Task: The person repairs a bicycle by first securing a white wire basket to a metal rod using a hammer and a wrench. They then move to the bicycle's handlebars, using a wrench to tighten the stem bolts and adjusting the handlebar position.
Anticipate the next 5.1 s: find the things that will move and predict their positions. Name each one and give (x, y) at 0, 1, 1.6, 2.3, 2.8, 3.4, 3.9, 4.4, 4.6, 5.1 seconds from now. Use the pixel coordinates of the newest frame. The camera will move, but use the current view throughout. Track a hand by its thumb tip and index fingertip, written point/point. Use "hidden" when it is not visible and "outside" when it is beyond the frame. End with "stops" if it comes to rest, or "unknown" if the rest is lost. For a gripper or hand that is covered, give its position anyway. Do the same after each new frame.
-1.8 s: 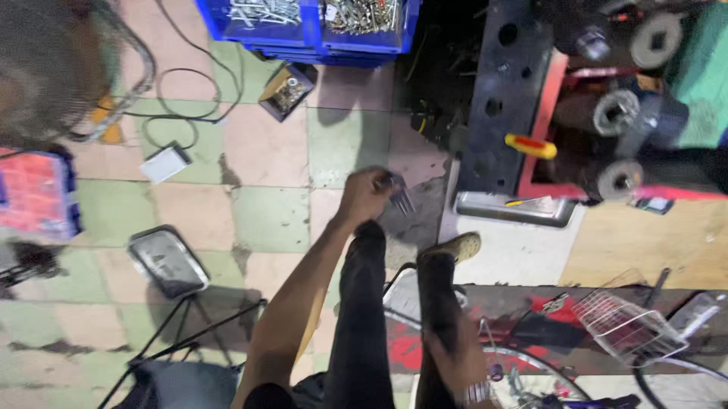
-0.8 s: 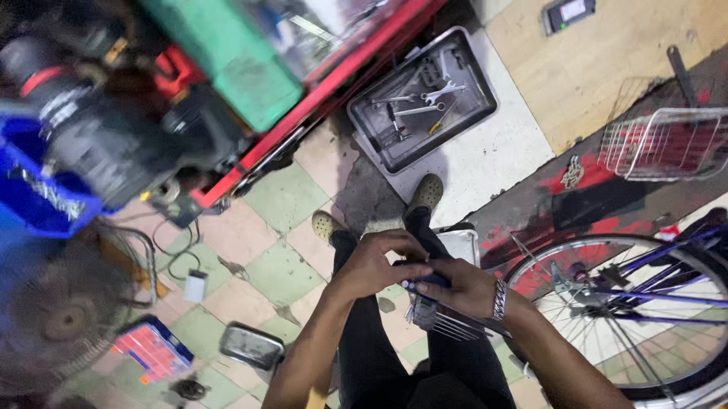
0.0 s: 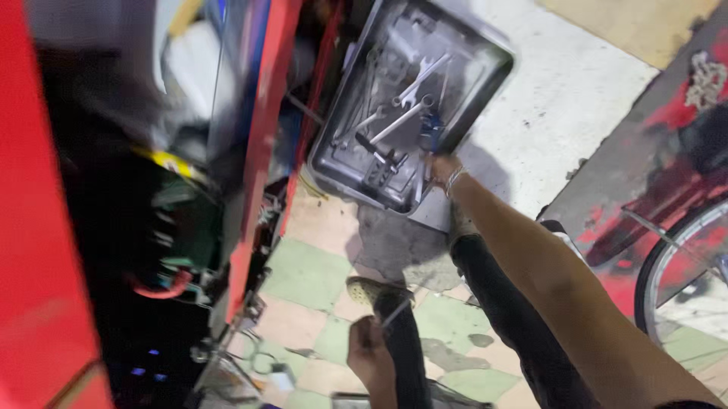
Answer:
long silver L-shaped hex key: (392, 314) hidden outside outside hidden hidden hidden hidden hidden hidden
left hand: (375, 324)/(374, 324) outside outside outside unknown
right hand: (426, 150)/(424, 156) outside outside outside unknown

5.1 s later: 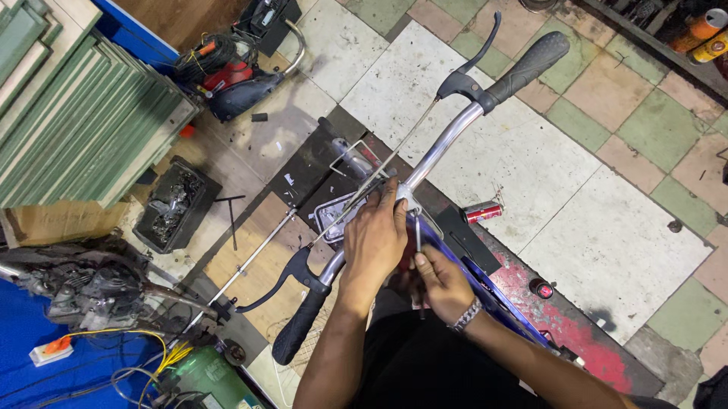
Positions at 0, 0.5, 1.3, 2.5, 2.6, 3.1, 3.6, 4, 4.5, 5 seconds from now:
long silver L-shaped hex key: (419, 248) (414, 250) (413, 249) (419, 240) (419, 237) (428, 239) (492, 186) (494, 190) (480, 222) (446, 233)
blue bicycle's chrome handlebar with grey grips: (402, 193) (402, 192) (401, 194) (404, 193) (404, 187) (408, 194) (425, 183) (423, 182) (406, 188) (406, 185)
left hand: (404, 201)/(391, 174) (403, 203)/(390, 174) (400, 204)/(390, 173) (401, 200)/(393, 173) (406, 198)/(395, 182) (426, 193)/(414, 185) (461, 165)/(435, 171) (461, 164)/(434, 175) (437, 178)/(417, 192) (433, 178)/(408, 180)
right hand: (418, 259)/(412, 272) (411, 254)/(396, 259) (411, 256)/(401, 268) (421, 249)/(412, 276) (426, 246)/(416, 284) (436, 251)/(445, 285) (467, 203)/(474, 195) (513, 190)/(500, 191) (549, 208)/(535, 237) (456, 237)/(450, 255)

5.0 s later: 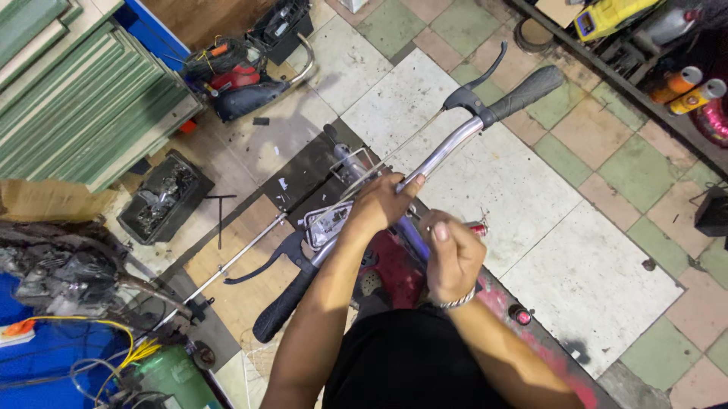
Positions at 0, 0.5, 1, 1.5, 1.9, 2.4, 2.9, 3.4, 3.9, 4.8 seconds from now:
long silver L-shaped hex key: (430, 225) (433, 249) (434, 258) (445, 232) (423, 257) (450, 272) (462, 243) (446, 249) (426, 243) (427, 247)
left hand: (423, 180)/(400, 183) (422, 181)/(399, 181) (419, 180)/(402, 195) (418, 183)/(392, 186) (418, 183)/(398, 195) (420, 182)/(395, 185) (416, 192)/(394, 178) (409, 235)/(423, 221) (410, 231)/(415, 222) (421, 225)/(409, 223)
right hand: (438, 227)/(432, 246) (411, 236)/(437, 253) (417, 269)/(431, 265) (437, 251)/(440, 213) (431, 259)/(433, 230) (441, 248)/(426, 276) (468, 211)/(441, 256) (454, 222)/(435, 229) (430, 257)/(428, 241) (434, 274)/(452, 233)

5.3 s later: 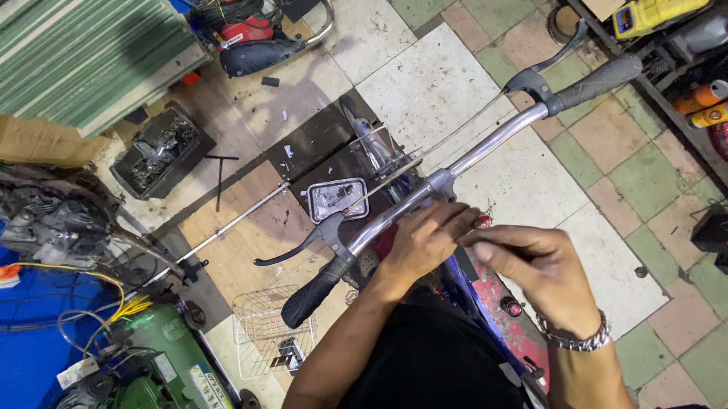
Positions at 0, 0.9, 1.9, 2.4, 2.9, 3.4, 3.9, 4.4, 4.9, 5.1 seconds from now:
long silver L-shaped hex key: (472, 235) (483, 238) (470, 239) (481, 237) (471, 235) (460, 237) (449, 239) (468, 234) (463, 234) (461, 234)
left hand: (468, 229)/(475, 211) (465, 216)/(465, 202) (478, 216)/(475, 200) (470, 221)/(468, 204) (465, 230)/(467, 213) (471, 238)/(465, 223) (468, 226)/(460, 209) (459, 218)/(453, 204) (460, 231)/(459, 215) (463, 230)/(463, 206)
right hand: (488, 254)/(481, 244) (476, 265)/(523, 205) (480, 249)/(483, 234) (492, 265)/(502, 211) (481, 230)/(461, 257) (464, 263)/(465, 262) (447, 252)/(480, 207) (501, 262)/(484, 227) (468, 274)/(452, 266) (470, 251)/(484, 222)

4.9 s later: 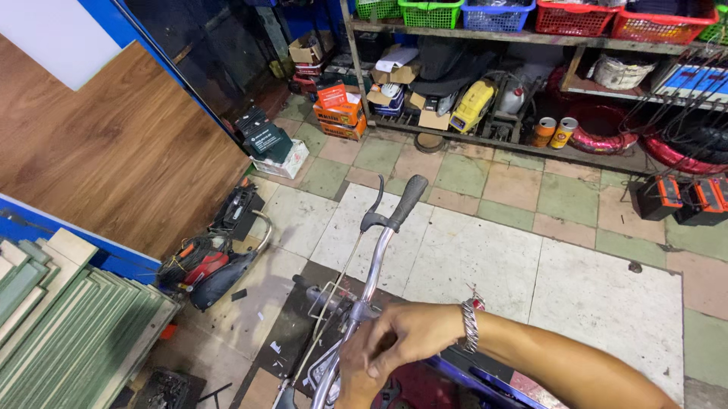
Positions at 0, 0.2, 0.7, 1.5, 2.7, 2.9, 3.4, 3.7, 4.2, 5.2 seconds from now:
long silver L-shaped hex key: (382, 341) (380, 341) (395, 345) (389, 340) (403, 336) (389, 330) (387, 351) (392, 313) (413, 315) outside
left hand: (392, 337)/(385, 325) (393, 335)/(383, 318) (391, 332)/(385, 314) (388, 336)/(379, 323) (386, 324)/(384, 315) (382, 324)/(376, 316) (394, 335)/(390, 326) (372, 332)/(365, 320) (365, 340)/(359, 331) outside
right hand: (371, 373)/(369, 373) (371, 354)/(378, 325) (399, 364)/(382, 334) (393, 326)/(379, 349) (406, 352)/(381, 331) (391, 343)/(376, 312) (388, 357)/(407, 364) (410, 305)/(409, 315) (405, 326)/(418, 328) outside

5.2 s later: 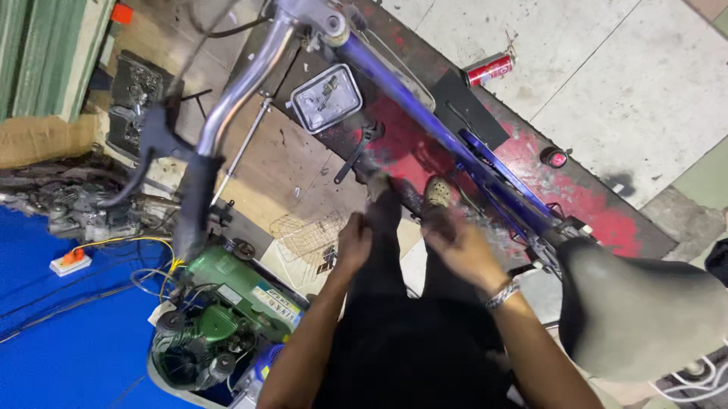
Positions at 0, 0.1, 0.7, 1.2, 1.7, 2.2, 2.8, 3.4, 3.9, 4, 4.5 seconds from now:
long silver L-shaped hex key: (357, 214) (357, 218) hidden hidden hidden (189, 104) (216, 66) hidden hidden hidden hidden
large adjustable wrench: (357, 153) (357, 153) (357, 154) (342, 185) (369, 283) (456, 204) (458, 153) (433, 90) (414, 94) (408, 49) (395, 47)
left hand: (369, 222)/(367, 213) (361, 223)/(355, 224) (363, 161)/(351, 154) (352, 186)/(346, 180) (372, 299)/(382, 261) (220, 112)/(229, 102) (259, 75)/(255, 61) (312, 97)/(317, 72) (313, 84)/(323, 54) (312, 81)/(316, 42) (323, 84)/(328, 56)
right hand: (422, 231)/(424, 216) (411, 238)/(414, 228) (386, 220)/(387, 210) (378, 204)/(383, 190) (405, 298)/(411, 277) (446, 257)/(461, 237) (456, 223)/(477, 208) (472, 206)/(528, 193) (473, 214)/(541, 200) (481, 220)/(547, 205) (479, 165)/(549, 158)

